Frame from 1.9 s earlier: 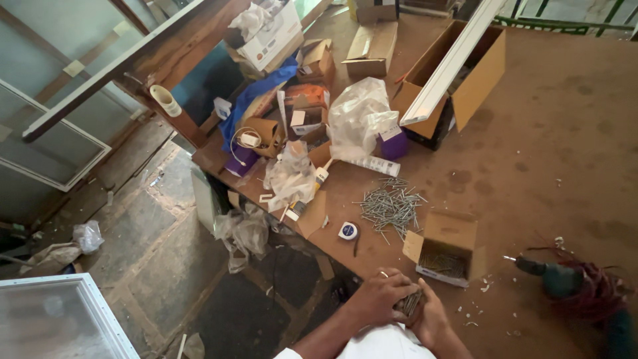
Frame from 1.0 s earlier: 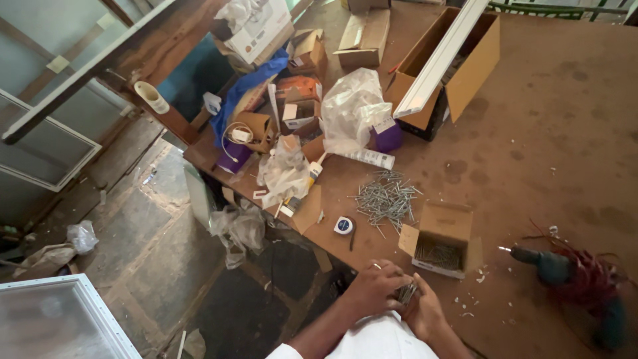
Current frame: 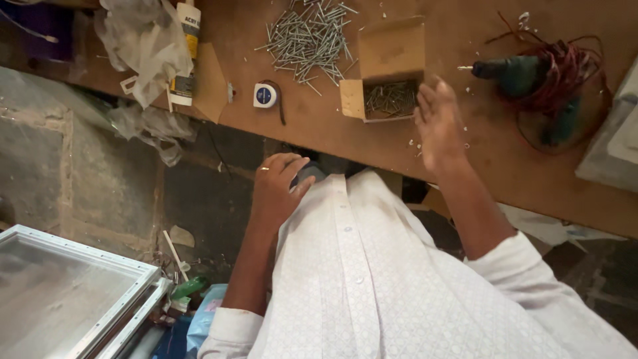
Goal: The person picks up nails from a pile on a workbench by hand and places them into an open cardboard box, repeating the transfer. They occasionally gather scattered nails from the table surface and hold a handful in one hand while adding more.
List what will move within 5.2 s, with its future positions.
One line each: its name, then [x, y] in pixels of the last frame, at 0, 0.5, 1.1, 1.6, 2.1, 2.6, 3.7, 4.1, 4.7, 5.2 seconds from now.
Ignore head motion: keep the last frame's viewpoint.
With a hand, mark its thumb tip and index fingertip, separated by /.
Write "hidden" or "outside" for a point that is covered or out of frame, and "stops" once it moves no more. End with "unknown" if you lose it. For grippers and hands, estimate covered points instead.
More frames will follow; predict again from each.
bunch of steel nails: hidden hidden hidden hidden hidden hidden [306, 70] [310, 120] [323, 121] [307, 135]
left hand: [313, 180]/[307, 160] [304, 129]/[300, 114] [346, 81]/[362, 45] [309, 66]/[311, 58] [304, 66]/[309, 59] [298, 66]/[299, 53] [300, 69]/[311, 65] [288, 92]/[295, 79] [300, 113]/[308, 101] [279, 42]/[281, 33]
right hand: [442, 88]/[434, 80] [401, 129]/[389, 131] [362, 145]/[352, 142] [342, 141]/[332, 138] [343, 144]/[333, 141] [338, 141]/[327, 138] [354, 108]/[335, 106] [347, 101]/[320, 100] [355, 101]/[339, 96] [327, 115]/[310, 117]

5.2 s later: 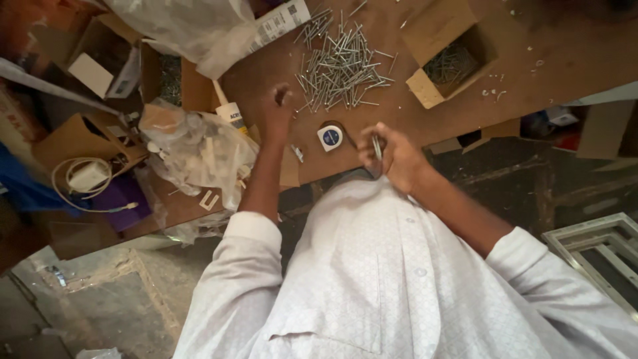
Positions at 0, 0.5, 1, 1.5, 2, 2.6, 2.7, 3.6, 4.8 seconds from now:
bunch of steel nails: [377, 148] [393, 143] [388, 135] [391, 132] [390, 128] [396, 139] [400, 140] [396, 133] [403, 89]
left hand: [296, 86]/[291, 77] [302, 89]/[308, 69] [305, 93]/[308, 77] [320, 100]/[317, 95] [313, 100]/[311, 95] [365, 94]/[363, 72] [361, 93]/[360, 74] [344, 99]/[335, 81] [358, 103]/[349, 95]
right hand: [386, 120]/[369, 131] [405, 118]/[388, 125] [408, 107]/[383, 117] [416, 104]/[387, 114] [413, 102]/[387, 110] [415, 114]/[390, 123] [420, 115]/[394, 123] [420, 107]/[392, 114] [410, 58]/[391, 75]

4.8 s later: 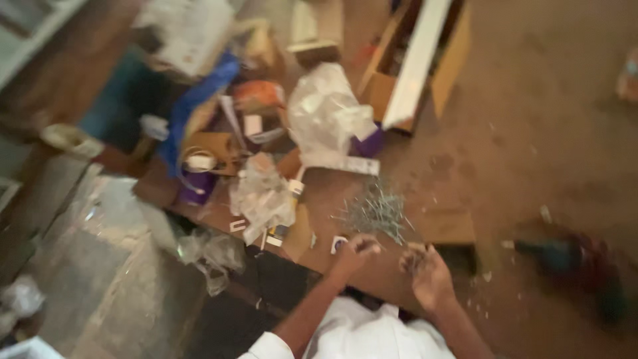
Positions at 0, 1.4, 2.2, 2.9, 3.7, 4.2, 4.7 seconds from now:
bunch of steel nails: [416, 263] [449, 287] [426, 243] [414, 237] [427, 246] [422, 254] [415, 252]
left hand: [378, 249]/[376, 241] [372, 204]/[371, 202] [371, 208]/[370, 201] [396, 222]/[395, 215] [376, 238]/[376, 232] [362, 246]/[361, 240] [384, 241]/[382, 235]
right hand: [431, 247]/[412, 248] [467, 272]/[446, 272] [439, 221]/[421, 227] [418, 221]/[412, 218] [432, 230]/[426, 220] [426, 237]/[419, 228] [423, 236]/[407, 236]

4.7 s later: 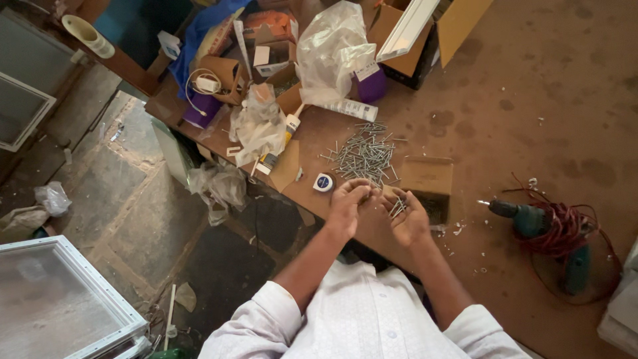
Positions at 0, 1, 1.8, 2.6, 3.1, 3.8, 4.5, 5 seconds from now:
bunch of steel nails: [399, 207] [412, 214] [404, 211] [404, 229] [393, 245] [379, 184] [371, 223] [379, 201]
left hand: [367, 187]/[367, 181] [353, 198]/[354, 190] [384, 193]/[386, 176] [341, 171]/[340, 167] [352, 154]/[350, 150] [372, 152]/[377, 146] [349, 168]/[350, 166] [360, 168]/[362, 164]
right hand: [410, 193]/[394, 191] [418, 192]/[411, 205] [421, 196]/[404, 193] [412, 211]/[404, 219] [410, 227]/[396, 230] [403, 171]/[383, 170] [383, 210]/[372, 210] [398, 190]/[382, 186]

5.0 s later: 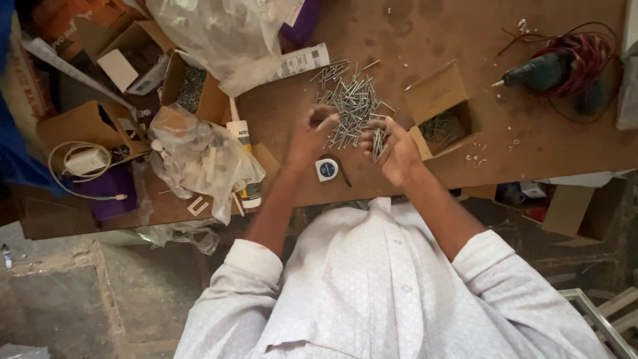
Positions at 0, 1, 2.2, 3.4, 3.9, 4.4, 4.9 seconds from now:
bunch of steel nails: [379, 143] [378, 149] [424, 155] [397, 146] [403, 150] [399, 173] [383, 162]
left hand: [337, 121]/[333, 114] [337, 123]/[333, 113] [336, 131]/[329, 118] [380, 146]/[368, 136] [343, 133]/[338, 126] [353, 143]/[356, 136] [353, 129]/[361, 120]
right hand: [390, 119]/[371, 125] [387, 130]/[372, 135] [430, 135]/[414, 142] [398, 119]/[383, 130] [401, 127]/[390, 137] [406, 148]/[390, 156] [392, 139]/[375, 144]

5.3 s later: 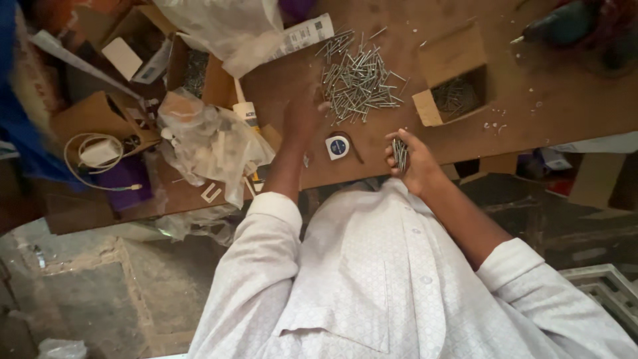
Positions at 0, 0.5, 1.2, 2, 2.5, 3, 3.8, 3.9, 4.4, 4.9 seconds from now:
bunch of steel nails: [400, 155] [412, 150] [389, 135] [390, 148] [400, 160] [400, 133] [464, 138] [456, 133] [419, 122] [454, 131]
left hand: [327, 105]/[316, 87] [328, 94]/[322, 84] [368, 133]/[388, 116] [334, 108]/[330, 99] [339, 126]/[339, 117] [395, 121]/[399, 104] [328, 110]/[321, 99] [337, 111]/[329, 102] [389, 113]/[398, 101] [342, 103]/[328, 98]
right hand: [402, 131]/[391, 139] [416, 126]/[403, 134] [398, 105]/[380, 115] [386, 126]/[380, 137] [400, 138]/[390, 144] [405, 102]/[384, 110] [461, 115]/[448, 124] [456, 109]/[441, 120] [415, 98]/[404, 111] [453, 107]/[440, 119]

